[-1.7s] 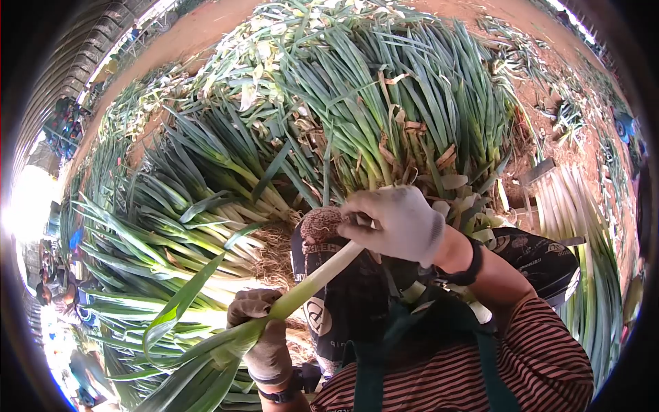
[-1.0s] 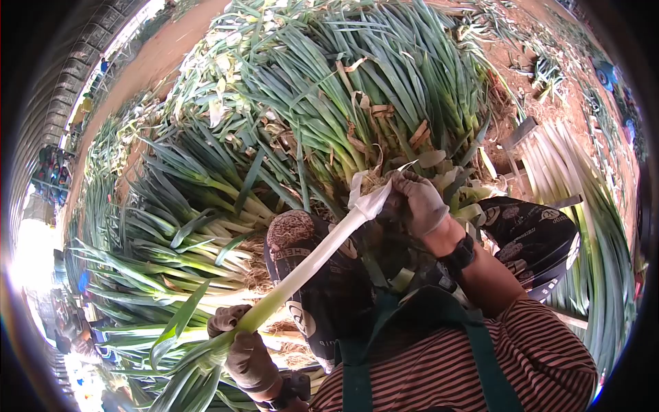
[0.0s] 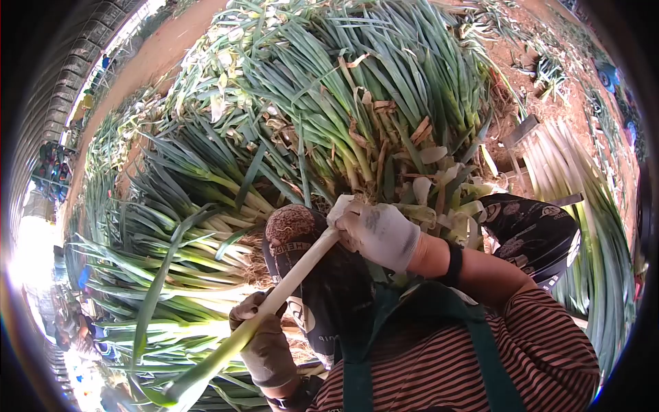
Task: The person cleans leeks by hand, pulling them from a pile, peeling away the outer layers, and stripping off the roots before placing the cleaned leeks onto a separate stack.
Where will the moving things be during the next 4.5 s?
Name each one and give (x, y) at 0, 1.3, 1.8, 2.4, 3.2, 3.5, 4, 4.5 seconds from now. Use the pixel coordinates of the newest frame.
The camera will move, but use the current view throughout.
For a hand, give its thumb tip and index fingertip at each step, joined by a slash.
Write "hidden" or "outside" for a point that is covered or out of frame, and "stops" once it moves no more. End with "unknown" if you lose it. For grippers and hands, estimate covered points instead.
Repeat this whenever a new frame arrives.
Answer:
leek with long white stalk and bent leaf: (252, 325) (219, 328) (204, 296) (217, 311) (131, 304) hidden hidden hidden
left hand: (263, 309)/(250, 303) (260, 317)/(241, 313) (207, 290)/(234, 290) (186, 307)/(219, 324) (110, 283)/(115, 280) (96, 293)/(99, 290) (274, 124)/(282, 120) (303, 113)/(312, 119)
right hand: (340, 235)/(340, 224) (342, 239)/(338, 230) (351, 281)/(349, 268) (337, 296)/(343, 285) (444, 164)/(443, 162) (414, 158)/(423, 150) (422, 248)/(423, 241) (430, 158)/(433, 154)

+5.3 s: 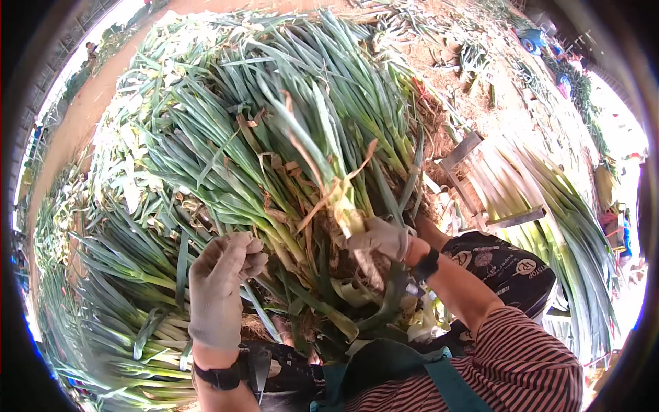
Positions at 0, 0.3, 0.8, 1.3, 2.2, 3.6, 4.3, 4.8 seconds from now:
slender curved leek with forked leaves: (335, 185) (318, 198) (335, 203) (196, 255) (178, 314) (140, 285) (156, 298) (179, 312)
left hand: (236, 243)/(248, 239) (243, 237)/(253, 233) (240, 253)/(253, 250) (213, 302)/(239, 268) (183, 326)/(201, 310) (186, 302)/(191, 286) (139, 299)/(144, 283) (189, 335)/(192, 302)
right hand: (349, 242)/(345, 238) (330, 229)/(342, 220) (345, 245)/(343, 248) (323, 337)/(328, 309) (341, 389)/(335, 369) (231, 307)/(222, 292) (331, 202)/(324, 177) (245, 334)/(242, 329)

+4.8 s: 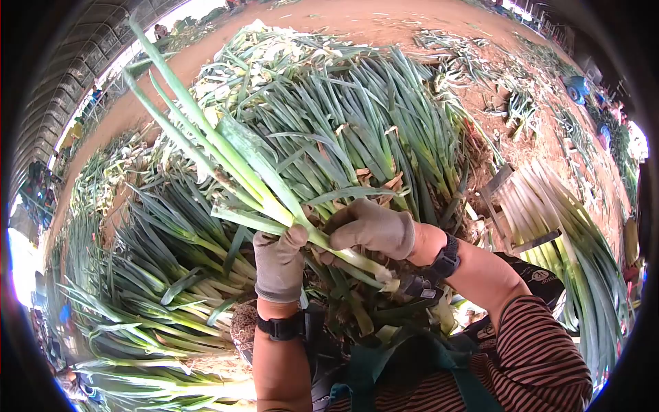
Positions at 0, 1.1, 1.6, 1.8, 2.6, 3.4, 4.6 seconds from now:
slender curved leek with forked leaves: (288, 216) (311, 228) (316, 236) (318, 252) (312, 238) (319, 234) (291, 253)
left hand: (298, 227)/(301, 212) (324, 252)/(324, 217) (332, 259)/(333, 233) (323, 282)/(327, 233) (321, 245)/(323, 230) (331, 243)/(333, 222) (251, 248)/(257, 232)
right hand: (334, 243)/(326, 248) (378, 286)/(384, 278) (363, 283)/(357, 279) (362, 299)/(355, 294) (379, 284)/(390, 279) (365, 263)/(354, 263) (392, 291)/(400, 252)

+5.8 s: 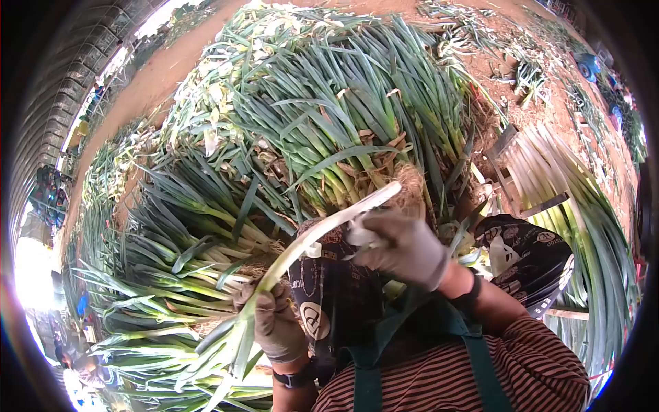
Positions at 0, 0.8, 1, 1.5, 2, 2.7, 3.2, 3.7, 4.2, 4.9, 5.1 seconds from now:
slender curved leek with forked leaves: (268, 282) (280, 282) (281, 284) (290, 297) (318, 321) (315, 331) (305, 336) (295, 330) (285, 335) (275, 326) (260, 321)
left hand: (259, 295)/(251, 284) (275, 296)/(267, 284) (275, 296)/(263, 287) (289, 296)/(282, 301) (326, 337)/(317, 338) (329, 343)/(330, 338) (309, 363)/(301, 362) (303, 359)/(279, 355) (304, 356)/(277, 353) (267, 336)/(254, 333) (241, 320)/(241, 316)
right hand: (358, 261)/(365, 230) (359, 253)/(377, 216) (348, 243)/(346, 235) (365, 210)/(362, 182) (289, 229)/(291, 219) (350, 310)/(348, 303) (430, 163)/(435, 164) (345, 305)/(332, 287) (324, 327)/(324, 316) (438, 192)/(431, 192) (471, 185)/(470, 185)

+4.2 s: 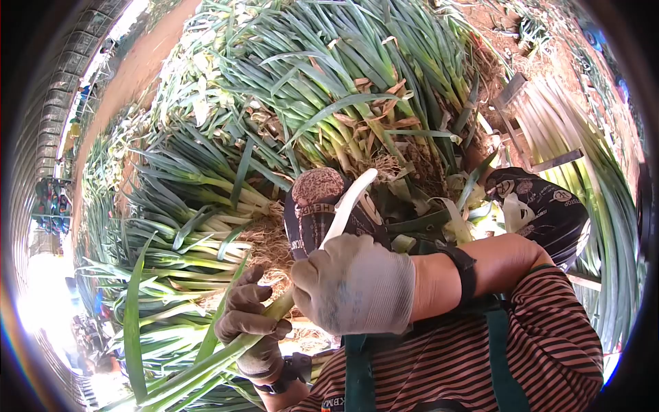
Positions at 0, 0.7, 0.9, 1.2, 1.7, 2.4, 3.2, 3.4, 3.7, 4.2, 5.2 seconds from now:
slender curved leek with forked leaves: (278, 309) (268, 298) (256, 292) (243, 283) (238, 279) (183, 302) hidden hidden hidden hidden hidden
thick straight leek: hidden hidden hidden hidden hidden hidden hidden (344, 105) (362, 114) (353, 107) (293, 119)
left hand: (301, 332)/(271, 329) (260, 310)/(247, 308) (236, 293)/(235, 288) (225, 306)/(213, 293) (219, 288)/(215, 288) (153, 337)/(153, 315) outside unknown
right hand: (322, 297)/(321, 284) (446, 137)/(437, 136) (480, 133)/(478, 133) (451, 136)/(446, 147) (335, 233)/(337, 224) (467, 122)/(467, 122) (333, 127)/(333, 123) unknown

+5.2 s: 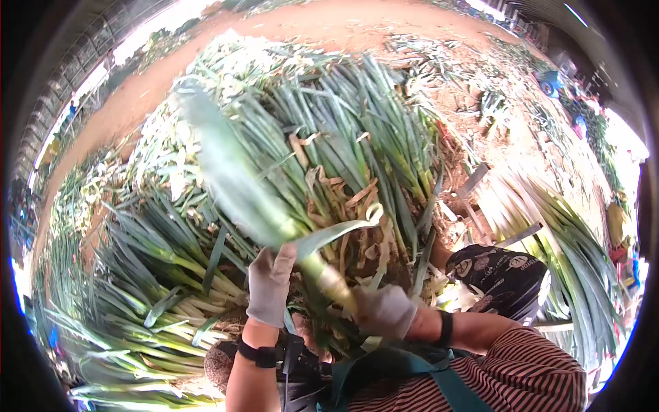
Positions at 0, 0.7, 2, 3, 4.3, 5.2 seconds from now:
thick straight leek: (283, 232) (241, 224) (238, 228) (224, 299) (220, 253) (222, 237)
left hand: (287, 248)/(286, 252) (360, 315)/(356, 302) (262, 266)/(276, 269) (242, 327)/(265, 311) (210, 263)/(217, 269) (212, 312)/(240, 278)
right hand: (350, 311)/(360, 292) (381, 306)/(383, 289) (395, 347)/(380, 337) (402, 308)/(425, 293) (387, 314)/(391, 291) (387, 330)/(374, 312)

